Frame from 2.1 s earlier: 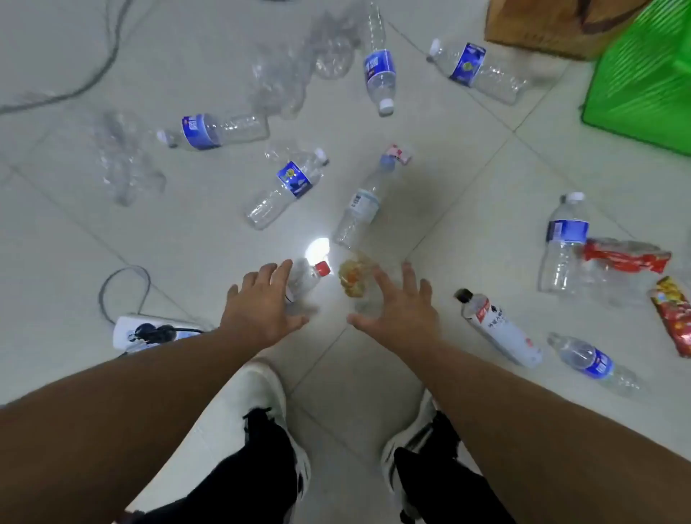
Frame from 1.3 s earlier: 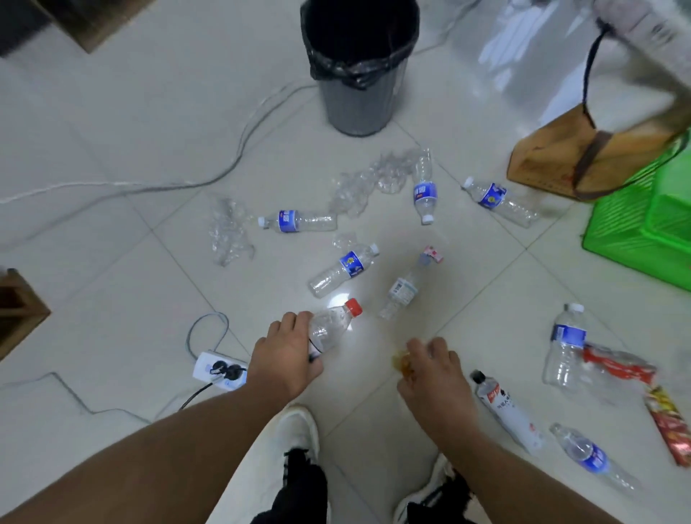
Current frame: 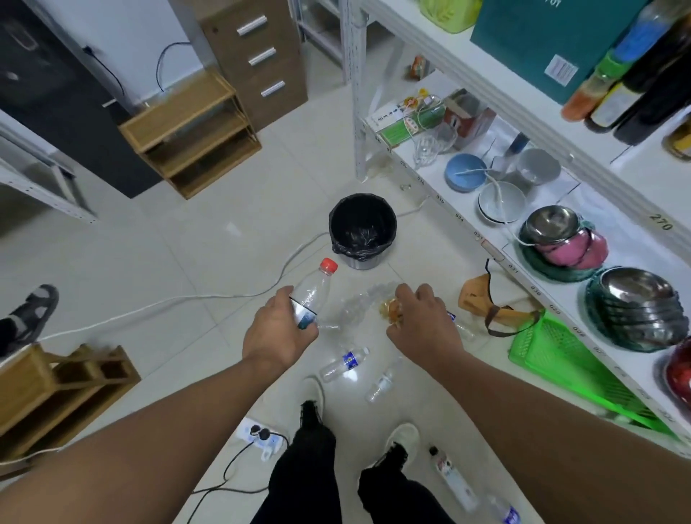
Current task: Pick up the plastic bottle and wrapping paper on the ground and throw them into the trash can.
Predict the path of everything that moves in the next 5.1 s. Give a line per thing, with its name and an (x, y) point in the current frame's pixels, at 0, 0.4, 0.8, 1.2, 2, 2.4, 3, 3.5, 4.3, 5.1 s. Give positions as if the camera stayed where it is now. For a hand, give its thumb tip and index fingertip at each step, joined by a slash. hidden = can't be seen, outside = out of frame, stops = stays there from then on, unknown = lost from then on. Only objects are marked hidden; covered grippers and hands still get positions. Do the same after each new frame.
clear bottle with red cap: (309, 296) (322, 247) (339, 225) (368, 224) stops
crumpled yellow wrapper: (391, 311) (383, 275) (377, 244) (354, 227) stops
water bottle with blue portrait label: (344, 364) (344, 364) (344, 364) (344, 364) (344, 364) (344, 364) (344, 364) (344, 364) (347, 354) (322, 329)
clear bottle with pale label and blue cap: (382, 385) (382, 385) (382, 385) (382, 385) (382, 385) (382, 385) (382, 385) (382, 385) (386, 378) (392, 344)
left hand: (316, 325)/(295, 293) (315, 245)/(302, 229) (335, 215)/(326, 214) (334, 211)/(323, 214) (333, 229)/(321, 209) (362, 278)/(349, 244) (411, 376)/(404, 332) (364, 371)/(365, 333) (346, 363)/(352, 346) (323, 330)/(315, 309)
right hand: (398, 328)/(400, 299) (373, 267)/(381, 244) (363, 226)/(372, 208) (365, 214)/(383, 208) (366, 241)/(392, 223) (408, 318)/(436, 292) (466, 438)/(499, 409) (398, 414)/(428, 406) (376, 380)/(397, 378) (369, 339)/(394, 334)

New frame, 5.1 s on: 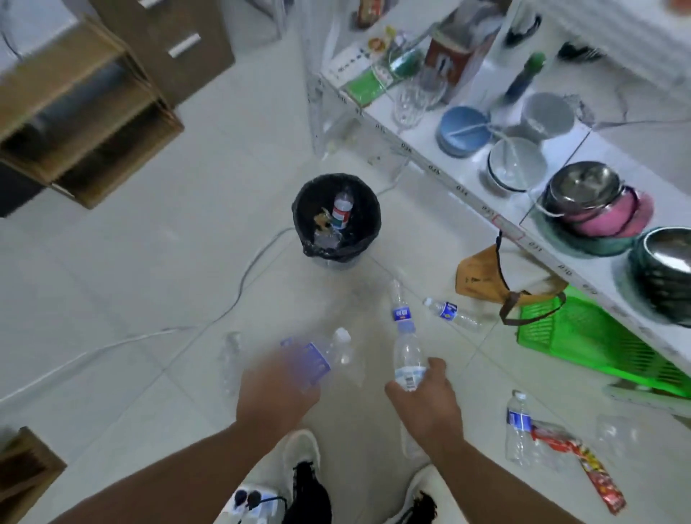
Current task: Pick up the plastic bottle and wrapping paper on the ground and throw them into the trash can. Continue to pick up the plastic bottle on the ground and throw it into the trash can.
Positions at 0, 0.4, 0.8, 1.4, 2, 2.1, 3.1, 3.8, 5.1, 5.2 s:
water bottle with blue portrait label: (310, 363) (273, 299) (287, 267) (317, 233) (318, 217) stops
clear bottle with pale label and blue cap: (409, 370) (400, 293) (402, 268) (351, 239) (352, 229) stops
water bottle with blue label: (518, 428) (518, 428) (518, 428) (518, 428) (518, 428) (518, 428) (518, 428) (518, 428) (516, 436) (519, 447)
white bottle with black cap: (482, 484) (482, 484) (482, 484) (482, 484) (482, 484) (482, 484) (482, 484) (482, 484) (486, 496) (498, 508)
left hand: (319, 382)/(300, 349) (285, 313)/(250, 299) (328, 241)/(294, 257) (317, 178)/(285, 197) (306, 202)/(272, 209) (320, 193)/(285, 199) (587, 472)/(500, 378) outside (501, 429)/(516, 422) (504, 442)/(519, 430)
right hand: (390, 384)/(421, 366) (381, 310)/(421, 289) (401, 252)/(430, 241) (368, 171)/(388, 194) (414, 208)/(439, 223) (438, 212)/(462, 230) outside outside outside/(498, 506) outside/(512, 519)

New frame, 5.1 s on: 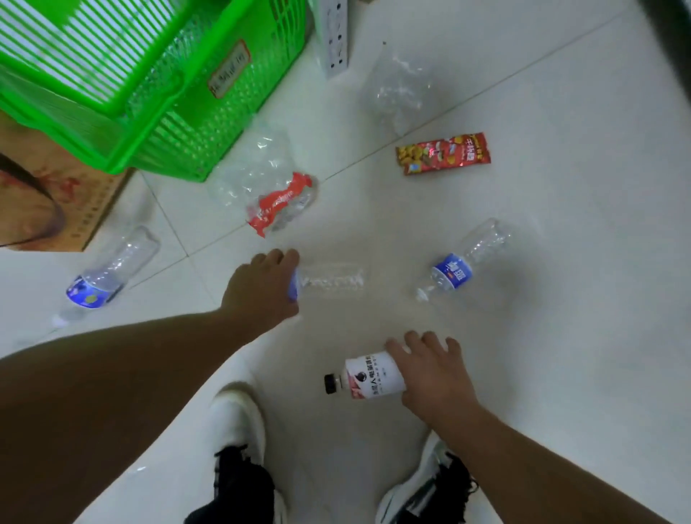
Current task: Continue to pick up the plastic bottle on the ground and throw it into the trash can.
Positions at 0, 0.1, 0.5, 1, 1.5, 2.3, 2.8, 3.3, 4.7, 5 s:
water bottle with blue label: (313, 283) (307, 305) outside hidden hidden hidden hidden outside outside outside
white bottle with black cap: (378, 375) (383, 386) outside hidden hidden hidden hidden outside stops
left hand: (290, 306)/(290, 273) (283, 335)/(279, 293) outside unknown
right hand: (419, 418)/(399, 360) (425, 442)/(407, 371) outside unknown

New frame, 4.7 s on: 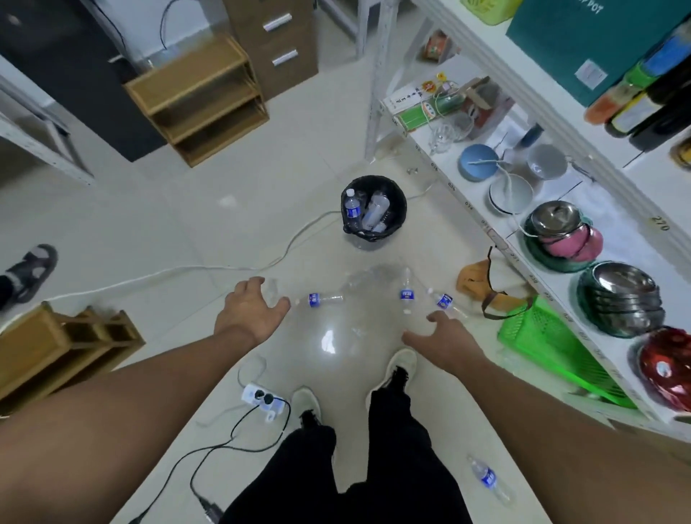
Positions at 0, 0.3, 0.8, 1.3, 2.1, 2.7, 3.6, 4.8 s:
water bottle with blue label: (321, 299) (321, 299) (321, 299) (321, 299) (315, 298) (337, 282) (430, 238) (386, 221)
crumpled clear plastic bag: (271, 290) (271, 290) (271, 290) (271, 290) (282, 289) (280, 285) (332, 221) (339, 217)
left hand: (289, 296)/(262, 279) (220, 334)/(194, 316) (220, 337)/(193, 326) (266, 309)/(248, 300) (282, 297)/(284, 288) (280, 277)/(277, 287) (340, 207)/(337, 190) (353, 193)/(346, 188)
right hand: (401, 334)/(426, 320) (350, 359)/(380, 333) (333, 318)/(354, 291) (318, 302)/(330, 281) (318, 302)/(321, 293) (335, 285)/(342, 274) (424, 230)/(444, 223) (393, 236)/(399, 247)

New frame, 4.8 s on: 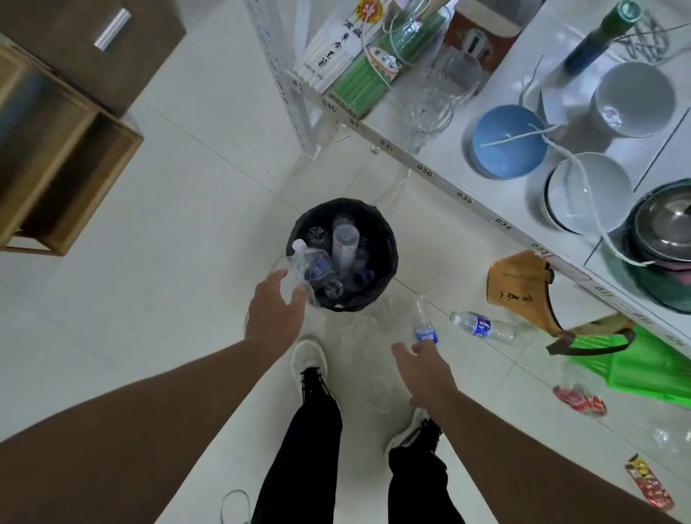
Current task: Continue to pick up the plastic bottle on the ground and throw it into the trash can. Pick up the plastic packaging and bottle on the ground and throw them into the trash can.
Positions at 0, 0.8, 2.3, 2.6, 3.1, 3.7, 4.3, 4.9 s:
crumpled clear plastic bag: (297, 281) hidden (270, 296) stops
water bottle with blue label: (423, 325) (423, 325) (423, 325) (423, 325) (416, 317) (424, 313) (436, 356) (422, 365)
large clear plastic packaging: (373, 322) (373, 322) (373, 322) (373, 322) (385, 313) (383, 351) (295, 361) (276, 339)
left hand: (300, 286)/(286, 271) (309, 414)/(284, 391) (407, 458)/(367, 415) (406, 372)/(372, 341) (398, 327)/(385, 305) (375, 349)/(377, 342) (282, 391)/(278, 387) (234, 361)/(236, 365)
right hand: (396, 345)/(411, 347) (455, 452)/(474, 428) (492, 515)/(506, 466) (429, 399)/(451, 372) (408, 332)/(430, 309) (410, 332)/(437, 305) (423, 401)/(455, 349) (408, 407)/(452, 384)

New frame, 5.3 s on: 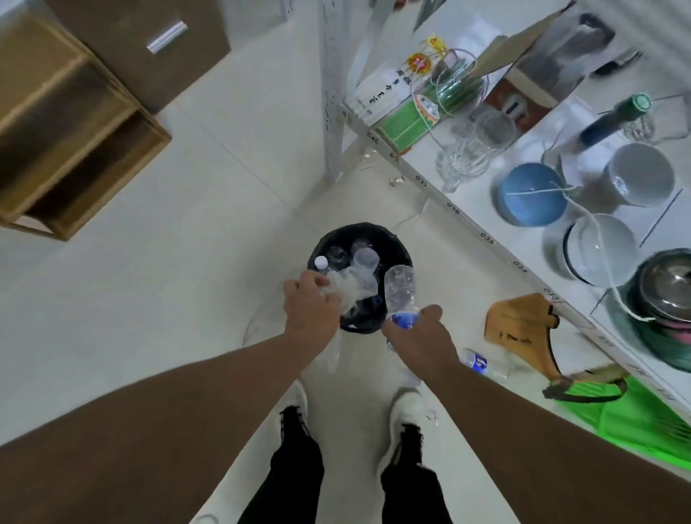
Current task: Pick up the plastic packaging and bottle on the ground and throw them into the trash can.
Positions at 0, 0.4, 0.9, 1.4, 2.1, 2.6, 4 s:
crumpled clear plastic bag: (268, 321) (268, 321) (268, 321) (268, 321) (268, 321) (268, 321) (264, 428)
water bottle with blue label: (402, 303) (383, 291) (376, 305) stops
large clear plastic packaging: (348, 288) (367, 263) (366, 265) (350, 287) stops
small clear plastic wrapper: (373, 423) (373, 423) (373, 423) (373, 423) (373, 423) (373, 423) (377, 483)
left hand: (330, 295)/(326, 284) (354, 275)/(353, 266) (356, 276)/(350, 266) (272, 352)/(246, 338) (217, 408)/(197, 373) (272, 369)/(257, 331) (259, 423)/(256, 423)
right hand: (386, 323)/(417, 321) (376, 294)/(393, 295) (387, 282)/(401, 278) (402, 355)/(418, 339) (313, 445)/(354, 418) (336, 450)/(373, 434) (375, 490)/(374, 510)

